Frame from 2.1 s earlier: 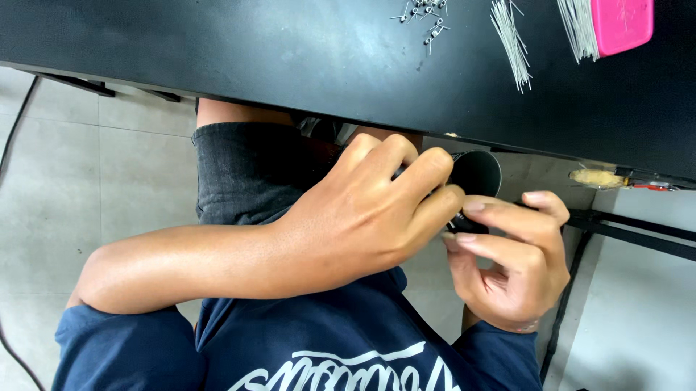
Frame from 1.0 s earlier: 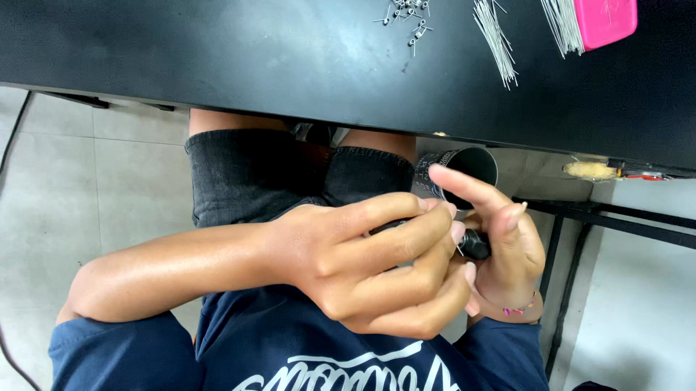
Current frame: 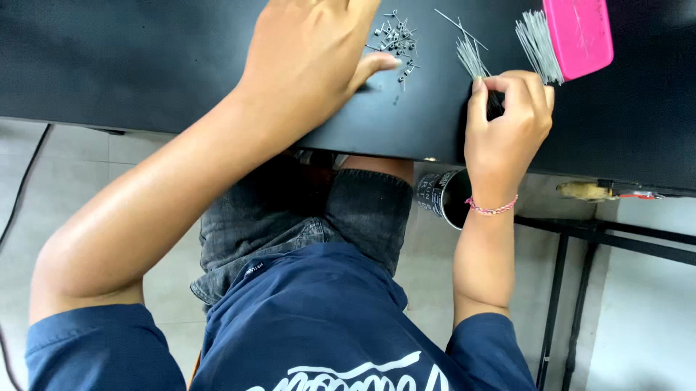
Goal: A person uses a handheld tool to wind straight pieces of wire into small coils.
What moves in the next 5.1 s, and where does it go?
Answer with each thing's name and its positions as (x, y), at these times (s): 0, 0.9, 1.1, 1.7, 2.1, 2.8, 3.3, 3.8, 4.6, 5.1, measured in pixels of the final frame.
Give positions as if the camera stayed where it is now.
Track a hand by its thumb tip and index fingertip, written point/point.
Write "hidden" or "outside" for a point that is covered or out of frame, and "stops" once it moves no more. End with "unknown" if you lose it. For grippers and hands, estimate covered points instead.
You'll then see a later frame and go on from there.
black-handled mandrel tool with metal rod: (395, 170) (407, 79) (388, 75) (424, 258) (416, 283) (422, 281) (421, 235) (419, 236) (400, 209) (387, 201)
short black winding tool: (495, 105) (499, 132) (485, 150) (471, 276) hidden hidden (482, 241) (473, 245) (461, 239) (453, 245)
thin wire piece: hidden hidden hidden (467, 264) (456, 290) (447, 294) (463, 195) (454, 195) (429, 275) hidden
left hand: (393, 66)/outside (429, 116)/(437, 63) (431, 124)/(447, 68) (409, 244)/(412, 234) (406, 264)/(409, 253) (418, 288)/(451, 300) (430, 247)/(444, 226) (426, 243)/(439, 229) (427, 213)/(423, 218) (409, 198)/(424, 217)
right hand: (484, 80)/(486, 91) (486, 93)/(486, 109) (464, 117)/(459, 145) (503, 270)/(494, 260) (484, 294)/(472, 286) (461, 299)/(465, 287) (487, 257)/(503, 228) (469, 263)/(486, 253) (492, 243)/(432, 236) (438, 250)/(461, 231)

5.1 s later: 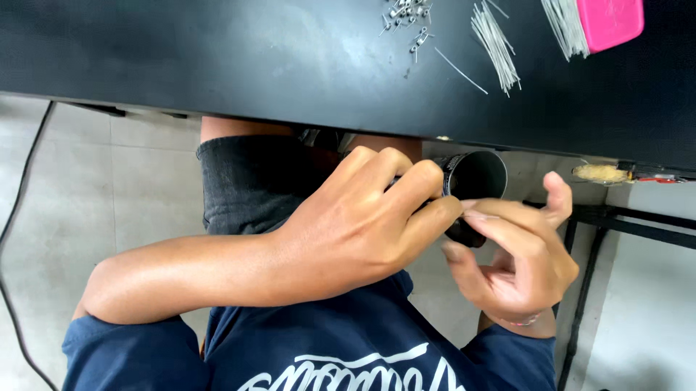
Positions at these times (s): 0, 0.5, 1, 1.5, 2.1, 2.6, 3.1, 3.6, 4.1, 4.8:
black-handled mandrel tool with metal rod: (396, 182) (406, 196) (398, 195) (399, 201) (398, 201) (398, 202) (395, 199) (384, 186) (396, 195) hidden
short black winding tool: (465, 231) (467, 236) (468, 242) (470, 245) (470, 250) (468, 248) (471, 250) (453, 231) (462, 252) (481, 244)
left hand: (420, 180)/(436, 200) (443, 200)/(448, 214) (432, 194)/(426, 218) (451, 221)/(421, 233) (426, 199)/(430, 224) (426, 209)/(414, 237) (436, 201)/(442, 208) (391, 188)/(403, 215) (437, 200)/(432, 215) (448, 269)/(461, 222)
right hand: (449, 236)/(474, 216) (491, 224)/(466, 190) (482, 280)/(446, 190) (497, 237)/(512, 184) (484, 272)/(456, 191) (491, 238)/(506, 194) (451, 260)/(472, 194) (438, 243)/(459, 234) (484, 243)/(464, 189) (491, 232)/(474, 179)

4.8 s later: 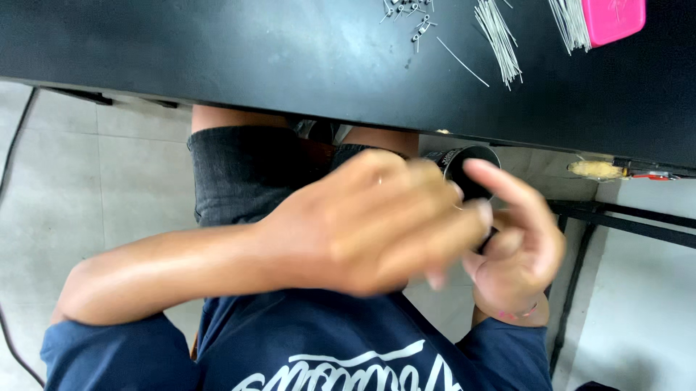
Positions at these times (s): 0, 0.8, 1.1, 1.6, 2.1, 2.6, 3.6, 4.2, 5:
black-handled mandrel tool with metal rod: hidden hidden (387, 27) (400, 43) (440, 126) (451, 269) (443, 200) (443, 213) (414, 184)
short black winding tool: (486, 239) (519, 70) (523, 67) (529, 80) hidden hidden (493, 185) (484, 224) (474, 220)
thin wire piece: hidden hidden hidden (521, 51) (499, 171) (480, 271) (495, 155) (479, 169) (432, 263)
left hand: (458, 266)/(471, 217) (426, 29)/outside (411, 47)/(377, 12) (422, 68)/(402, 40) (456, 159)/(458, 134) (441, 245)/(442, 232) (445, 214)/(475, 193) (451, 223)/(469, 210) (455, 197)/(437, 195)
right hand: (497, 227)/(479, 172) (501, 46)/(508, 50) (516, 36)/(519, 49) (523, 37)/(518, 53) (528, 207)/(518, 193) (522, 285)/(509, 269) (505, 203)/(513, 177) (484, 242)/(490, 223) (504, 219)/(444, 201)

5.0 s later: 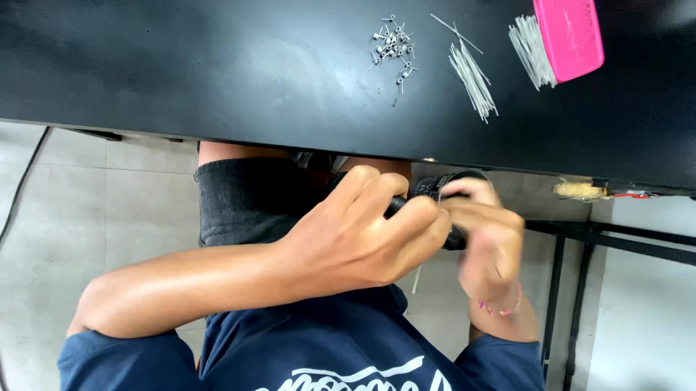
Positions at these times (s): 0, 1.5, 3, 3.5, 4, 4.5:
black-handled mandrel tool with metal rod: (397, 205) (393, 212) (383, 203) (385, 205) (396, 211) (378, 199)
thin wire piece: (418, 276) (445, 270) hidden hidden hidden hidden
left hand: (431, 215)/(418, 215) (425, 211)/(414, 234) (407, 205)/(417, 215) (415, 204)/(415, 222) (423, 213)/(418, 236) (403, 201)/(415, 212)
right hand: (478, 234)/(429, 222) (464, 270)/(434, 199) (437, 251)/(458, 245) (454, 267)/(459, 198) (467, 225)/(427, 179) (429, 252)/(454, 245)

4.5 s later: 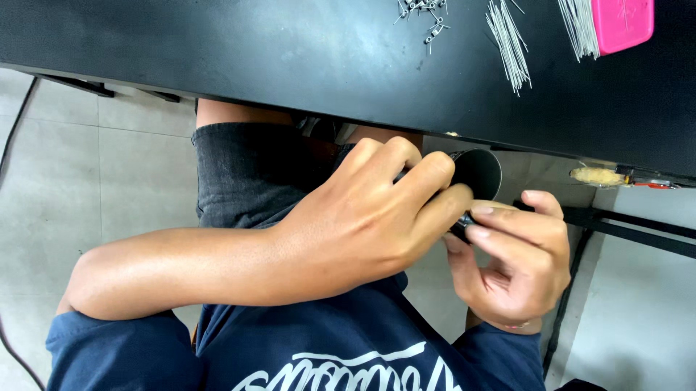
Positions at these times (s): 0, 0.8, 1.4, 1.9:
black-handled mandrel tool with metal rod: (402, 176) (413, 186) (420, 192) hidden
short black winding tool: (463, 226) (483, 235) (550, 187) (533, 85)
thin wire piece: hidden (471, 238) (434, 200) hidden
left hand: (432, 179)/(444, 193) (478, 222)/(516, 238) (424, 214)/(454, 150) unknown
right hand: (448, 236)/(475, 230) (522, 199)/(452, 165) (542, 203)/(564, 172) (517, 56)/(524, 65)

